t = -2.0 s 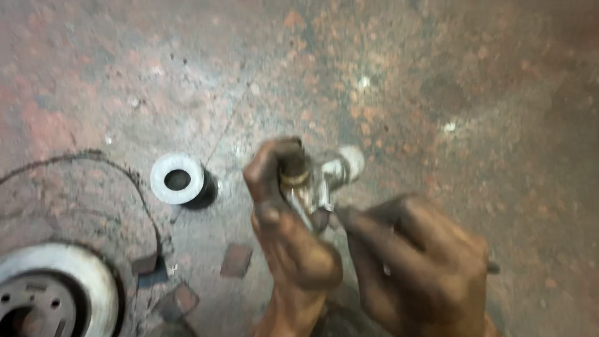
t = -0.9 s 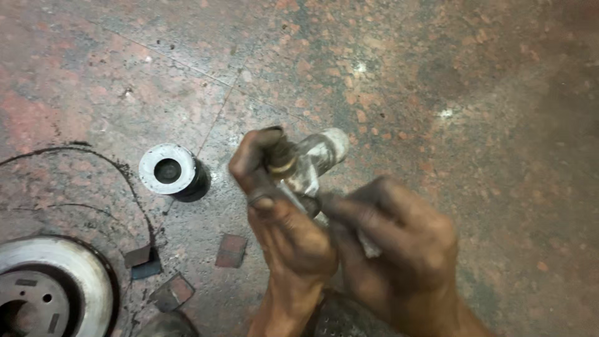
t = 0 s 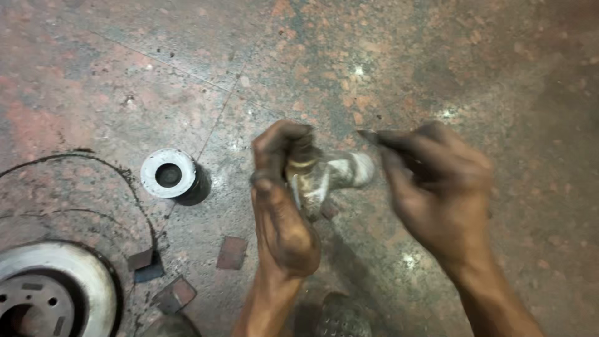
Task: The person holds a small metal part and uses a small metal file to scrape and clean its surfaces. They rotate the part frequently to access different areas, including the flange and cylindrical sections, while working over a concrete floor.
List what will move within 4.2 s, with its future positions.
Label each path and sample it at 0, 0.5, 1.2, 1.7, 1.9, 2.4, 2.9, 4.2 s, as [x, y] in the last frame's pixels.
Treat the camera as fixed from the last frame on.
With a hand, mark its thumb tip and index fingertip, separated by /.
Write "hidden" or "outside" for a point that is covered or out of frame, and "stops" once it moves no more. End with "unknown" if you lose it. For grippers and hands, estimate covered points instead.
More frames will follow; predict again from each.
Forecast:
gray metal elbow pipe housing: [318, 178] [323, 175] [318, 173] [324, 195] [318, 192] [312, 172] [304, 164] [323, 171]
thin metal file: [371, 137] [333, 181] [338, 193] [349, 203] [327, 207] [339, 172] [332, 175] [343, 169]
left hand: [265, 180]/[304, 138] [275, 182]/[292, 109] [250, 185]/[284, 119] [274, 217]/[320, 156] [271, 223]/[314, 152] [261, 206]/[307, 131] [261, 204]/[291, 133] [297, 175]/[317, 162]
right hand: [386, 154]/[381, 142] [349, 188]/[345, 183] [355, 197]/[347, 193] [342, 202]/[345, 202] [343, 212]/[344, 205] [357, 172]/[360, 176] [335, 182]/[345, 184] [353, 165]/[362, 175]

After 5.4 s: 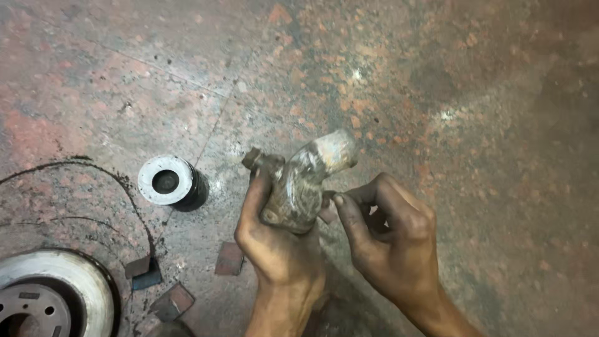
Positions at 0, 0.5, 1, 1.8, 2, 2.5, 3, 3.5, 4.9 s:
gray metal elbow pipe housing: [301, 183] [301, 181] [299, 186] [366, 164] [357, 178] [332, 173] [329, 178] [326, 173] [294, 184]
thin metal file: [329, 195] [306, 213] [306, 218] [380, 233] [386, 236] [361, 153] [356, 158] [335, 181] [330, 180]
left hand: [256, 181]/[280, 161] [260, 175]/[284, 170] [263, 177]/[282, 176] [365, 213]/[331, 120] [383, 250]/[341, 143] [369, 221]/[312, 137] [373, 236]/[285, 133] [376, 246]/[284, 129] [264, 163]/[298, 160]
right hand: [341, 199]/[353, 206] [319, 217]/[327, 215] [314, 225]/[325, 223] [412, 151]/[374, 154] [400, 152]/[379, 158] [375, 170]/[369, 151] [376, 185]/[370, 161] [341, 216]/[337, 181] [346, 191]/[340, 190]

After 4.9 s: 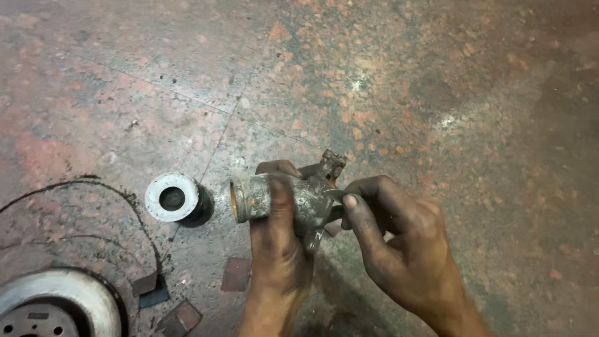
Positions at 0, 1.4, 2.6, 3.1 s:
gray metal elbow pipe housing: [299, 199] [274, 205] [399, 258] [304, 192]
thin metal file: [335, 194] [312, 218] [426, 245] [315, 211]
left hand: [270, 180]/[302, 174] [226, 201]/[265, 190] [348, 240]/[376, 209] [264, 198]/[291, 147]
right hand: [351, 205]/[345, 204] [327, 225]/[329, 227] [447, 259]/[442, 247] [341, 248]/[317, 213]

